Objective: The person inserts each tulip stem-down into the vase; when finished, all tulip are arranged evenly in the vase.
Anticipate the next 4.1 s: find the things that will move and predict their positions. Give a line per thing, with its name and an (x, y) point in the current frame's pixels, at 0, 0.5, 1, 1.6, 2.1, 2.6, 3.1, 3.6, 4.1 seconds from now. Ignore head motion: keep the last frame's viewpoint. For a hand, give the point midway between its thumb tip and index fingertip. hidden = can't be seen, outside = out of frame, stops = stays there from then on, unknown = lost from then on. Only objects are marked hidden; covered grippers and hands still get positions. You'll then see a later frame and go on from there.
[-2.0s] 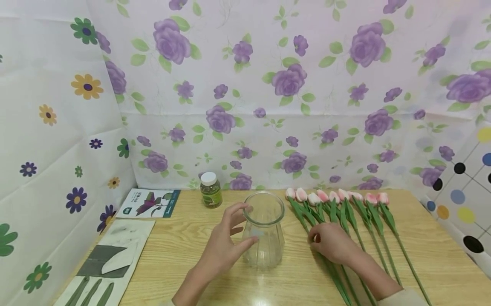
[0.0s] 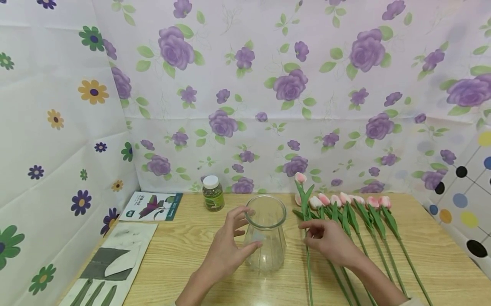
pink tulip with green stem: (306, 233) (306, 222) (309, 213) (313, 208) (314, 201) (315, 190) (317, 175) (303, 169) (282, 175)
right hand: (296, 231) (298, 222) (302, 211) (304, 203) (307, 196) (309, 183) (305, 175) (287, 180) (269, 189)

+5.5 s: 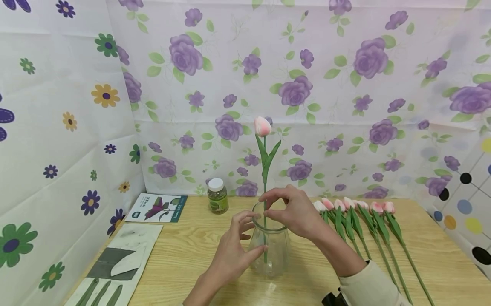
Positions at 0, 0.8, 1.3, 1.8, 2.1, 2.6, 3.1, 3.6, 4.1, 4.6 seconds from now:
pink tulip with green stem: (265, 192) (259, 206) stops
right hand: (259, 206) (259, 209) (273, 197) (299, 194) (308, 204) (314, 217) (315, 230) (315, 239) (312, 245) (310, 246)

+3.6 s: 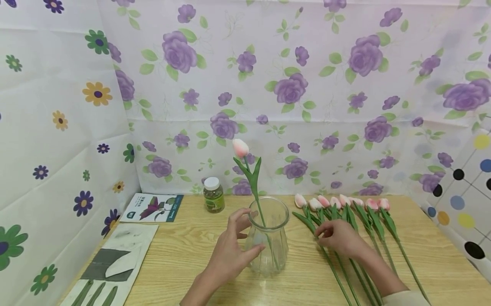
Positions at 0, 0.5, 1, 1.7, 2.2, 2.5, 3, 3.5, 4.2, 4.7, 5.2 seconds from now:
pink tulip with green stem: (324, 249) (321, 248) (316, 247) (308, 240) (307, 233) (307, 229) (308, 220) (307, 211) (304, 197) (307, 190) (311, 182)
right hand: (311, 237) (309, 242) (306, 244) (300, 234) (299, 223) (300, 219) (302, 210) (302, 200) (302, 184) (304, 180) (305, 177)

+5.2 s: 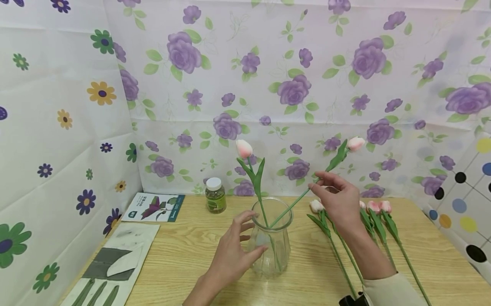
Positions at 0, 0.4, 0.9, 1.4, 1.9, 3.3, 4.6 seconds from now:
pink tulip with green stem: (315, 183) (314, 177) (302, 179) (285, 192) (279, 198) (269, 208) (270, 207)
right hand: (307, 179) (303, 176) (291, 182) (277, 193) (272, 198) (265, 208) (285, 197)

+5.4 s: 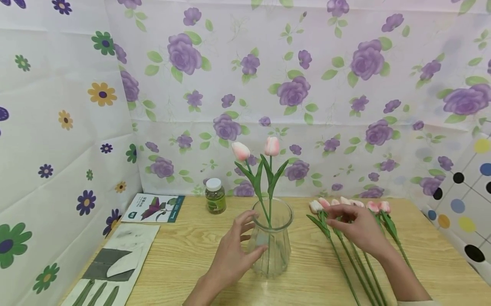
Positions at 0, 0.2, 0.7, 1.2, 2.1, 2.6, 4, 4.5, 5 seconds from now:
pale pink tulip with green stem: (335, 252) (335, 252) (335, 252) (335, 252) (333, 251) (332, 250) (324, 241) (326, 233) (322, 222)
right hand: (321, 214) (326, 221) (327, 236) (326, 241) (323, 248) (320, 249) (316, 227) (318, 221) (316, 210)

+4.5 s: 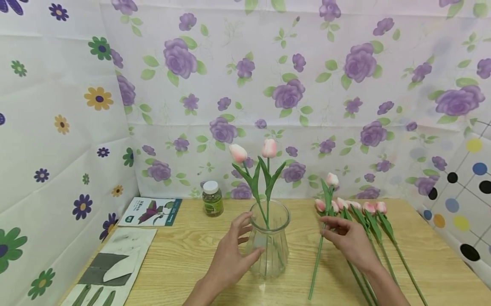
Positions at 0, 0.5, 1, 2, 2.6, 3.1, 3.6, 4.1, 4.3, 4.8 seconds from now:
pale pink tulip with green stem: (322, 234) (318, 223) (313, 213) (311, 199) (312, 190) (314, 178) (295, 190) (286, 198) (284, 200) (279, 203)
right hand: (315, 222) (312, 211) (308, 202) (309, 185) (309, 179) (304, 178) (286, 190) (278, 199) (275, 201) (272, 204)

